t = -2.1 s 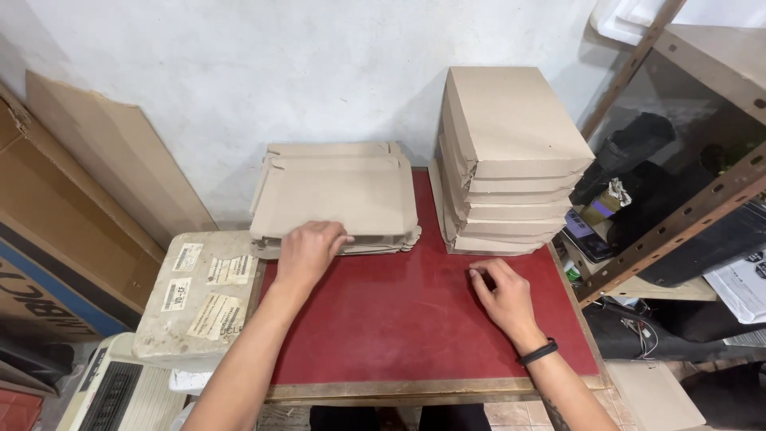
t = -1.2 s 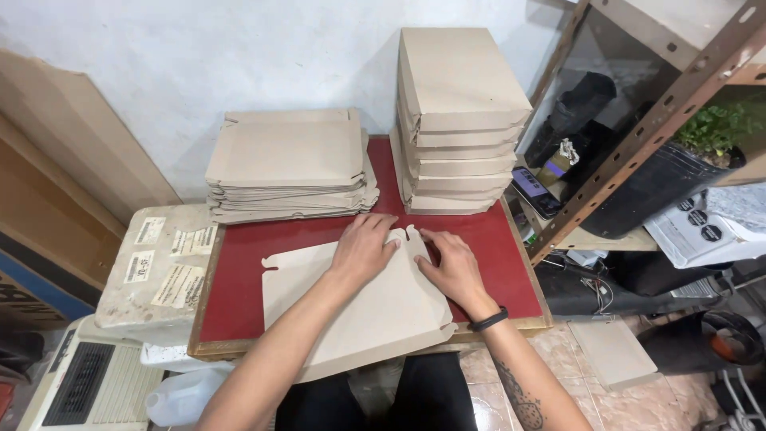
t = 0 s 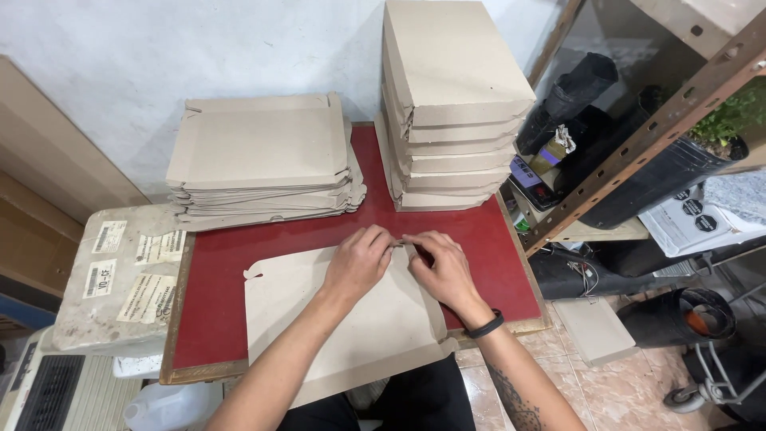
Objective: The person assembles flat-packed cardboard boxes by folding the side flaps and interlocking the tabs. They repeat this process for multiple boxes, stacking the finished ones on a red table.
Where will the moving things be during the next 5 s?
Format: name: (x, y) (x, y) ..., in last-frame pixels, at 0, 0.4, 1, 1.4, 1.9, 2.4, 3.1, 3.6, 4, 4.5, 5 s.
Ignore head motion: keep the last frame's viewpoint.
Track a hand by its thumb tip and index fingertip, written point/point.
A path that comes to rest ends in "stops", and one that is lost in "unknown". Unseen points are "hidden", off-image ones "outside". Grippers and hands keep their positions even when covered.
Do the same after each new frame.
brown cardboard box base: (347, 318) (346, 319) (331, 315) (334, 315) (335, 319) (339, 322) (337, 322) (330, 320) (325, 317) (322, 294) (325, 295)
left hand: (389, 250)/(388, 246) (391, 246)/(388, 245) (358, 295)/(348, 280) (370, 300)/(376, 295) (364, 243)/(366, 228) (362, 245)/(364, 237) (362, 243)/(363, 233) (358, 254)/(344, 251) (378, 282)/(381, 275) (376, 264)/(377, 246) (372, 249)/(377, 241)
right hand: (414, 258)/(405, 241) (411, 259)/(401, 240) (415, 248)/(416, 246) (390, 233)/(384, 222) (391, 239)/(387, 228) (392, 237)/(388, 231) (372, 238)/(367, 230) (397, 257)/(399, 254) (398, 248)/(399, 246) (401, 239)/(395, 233) (399, 241)/(392, 235)

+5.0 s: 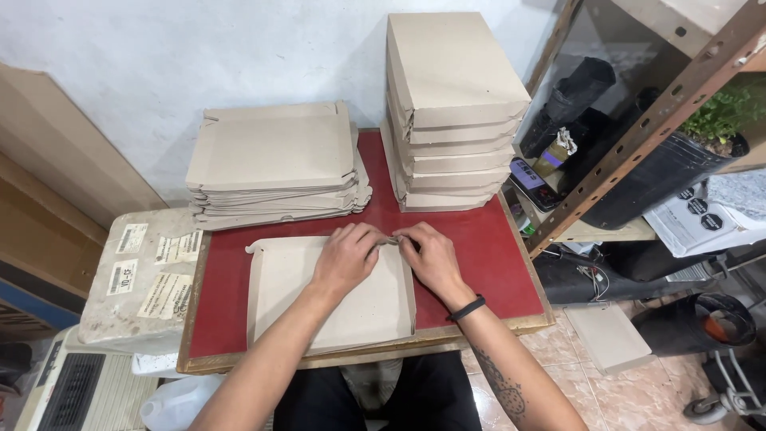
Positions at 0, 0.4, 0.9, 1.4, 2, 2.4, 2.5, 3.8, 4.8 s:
brown cardboard box base: (332, 291) (330, 290) (320, 294) (338, 303) (344, 306) (343, 307) (342, 308) (416, 288) (498, 270)
left hand: (377, 248)/(381, 240) (377, 246)/(377, 240) (365, 276)/(352, 260) (386, 312)/(386, 313) (368, 241)/(371, 224) (368, 242)/(371, 229) (368, 242)/(370, 229) (324, 274)/(329, 266) (331, 285)/(330, 282)
right hand: (402, 238)/(396, 234) (397, 239)/(392, 234) (402, 248)/(399, 247) (394, 232)/(390, 223) (395, 233)/(389, 222) (392, 233)/(384, 227) (385, 233)/(377, 227) (397, 300)/(392, 275) (370, 221)/(370, 211)

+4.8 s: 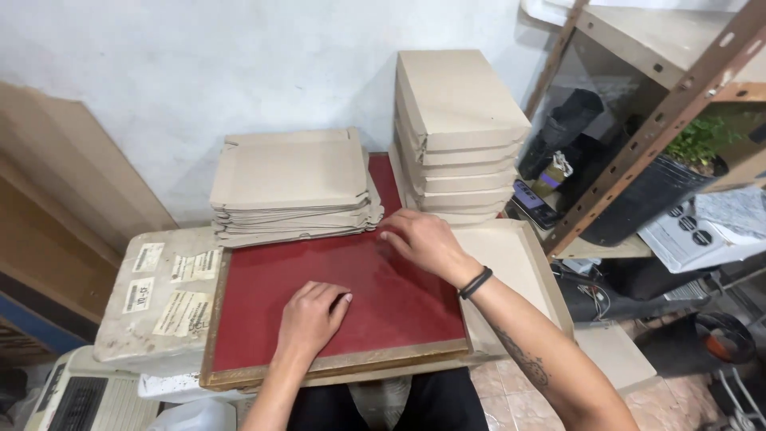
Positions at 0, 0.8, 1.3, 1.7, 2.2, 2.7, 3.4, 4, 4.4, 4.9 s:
brown cardboard box lid: (290, 169) (288, 167) (288, 196) (298, 279) (310, 321) (315, 326) (313, 329) (313, 328) (311, 350) (358, 334)
left hand: (346, 297)/(345, 295) (346, 297)/(345, 295) (338, 290)/(338, 290) (330, 258)/(330, 243) (347, 273)/(344, 249) (353, 273)/(358, 255) (352, 272)/(357, 254) (351, 269)/(353, 254) (311, 271)/(308, 251) (311, 279)/(319, 246)
right hand: (385, 235)/(383, 226) (335, 203)/(340, 202) (339, 236)/(336, 228) (367, 312)/(363, 311) (385, 264)/(379, 254) (384, 253)/(377, 248) (371, 254)/(364, 252) (376, 253)/(370, 242) (393, 263)/(395, 252) (389, 269)/(381, 244)

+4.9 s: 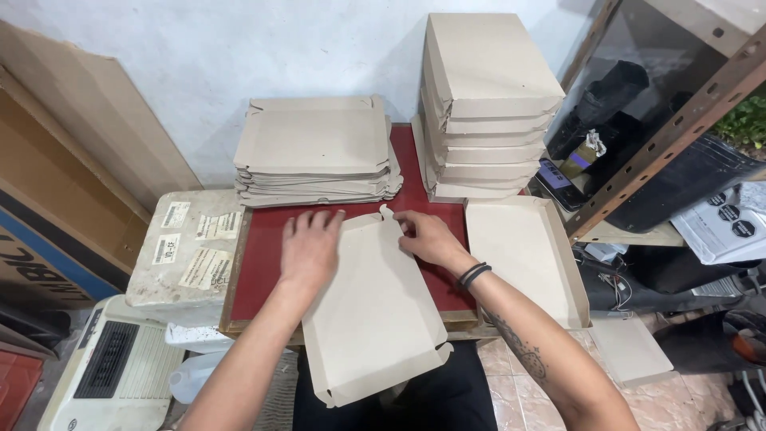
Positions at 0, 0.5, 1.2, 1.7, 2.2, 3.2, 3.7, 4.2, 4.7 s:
brown cardboard box lid: (369, 303) (361, 308) (359, 307) (354, 285) (354, 289) (353, 293) (340, 298) (374, 295) (372, 301)
left hand: (326, 247)/(335, 215) (365, 237)/(375, 220) (360, 236)/(368, 217) (281, 254)/(294, 219) (371, 242)/(377, 219) (372, 242)/(381, 227) (339, 240)/(340, 216) (327, 248)/(335, 219) (371, 240)/(378, 221)
right hand: (403, 242)/(396, 217) (404, 239)/(394, 217) (393, 239)/(388, 212) (409, 243)/(411, 206) (405, 240)/(402, 216) (399, 242)/(389, 226) (411, 231)/(416, 212) (400, 242)/(394, 214) (401, 243)/(398, 217)

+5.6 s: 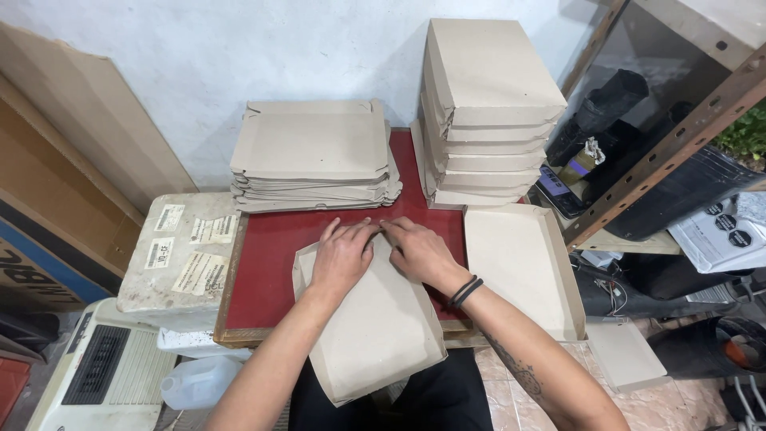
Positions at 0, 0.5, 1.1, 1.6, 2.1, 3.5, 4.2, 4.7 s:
brown cardboard box base: (521, 271) (521, 271) (521, 271) (521, 271) (521, 271) (523, 324) (476, 341) hidden
brown cardboard box lid: (369, 309) (366, 307) (381, 297) (382, 299) (428, 267) (553, 288) (526, 287) (526, 285)
left hand: (370, 244)/(376, 227) (363, 243)/(364, 223) (374, 296)/(373, 268) (383, 316)/(379, 287) (426, 305)/(419, 280) (490, 364)/(493, 360) (481, 353)/(463, 323) (477, 344)/(462, 313)
right hand: (395, 251)/(385, 224) (404, 254)/(401, 234) (454, 279)/(450, 263) (463, 355)/(470, 362) (486, 324)/(501, 297) (559, 305)/(554, 297) (504, 346)/(504, 317) (489, 353)/(495, 321)

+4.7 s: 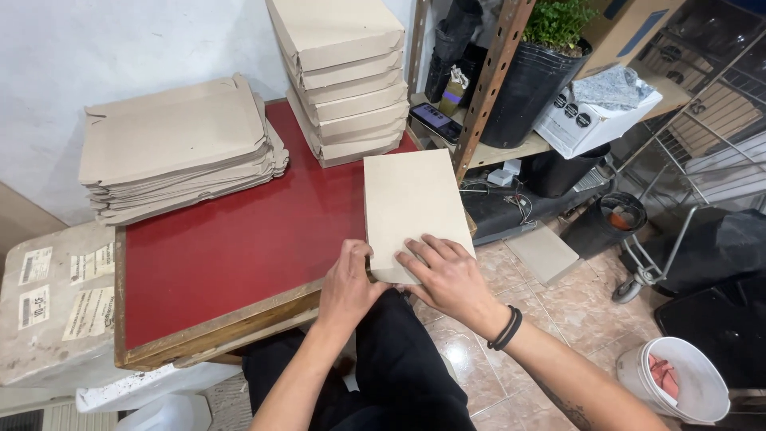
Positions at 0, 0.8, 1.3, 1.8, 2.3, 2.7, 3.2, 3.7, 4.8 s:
brown cardboard box lid: (416, 213) (413, 210) (405, 209) (404, 208) (402, 210) (403, 210) (419, 214) (408, 97) outside
left hand: (392, 281)/(369, 257) (405, 281)/(399, 246) (418, 280)/(428, 234) (440, 274)/(430, 233) (435, 276)/(428, 237) (408, 252)/(409, 234) (374, 232)/(372, 216) (362, 186)/(343, 122) (288, 59)/(271, 37)
right hand: (400, 283)/(398, 254) (467, 274)/(459, 262) (445, 277)/(444, 266) (449, 273)/(447, 263) (445, 275)/(450, 265) (450, 267)/(447, 244) (476, 264)/(474, 243) (500, 162)/(494, 143) (398, 53)/(405, 35)

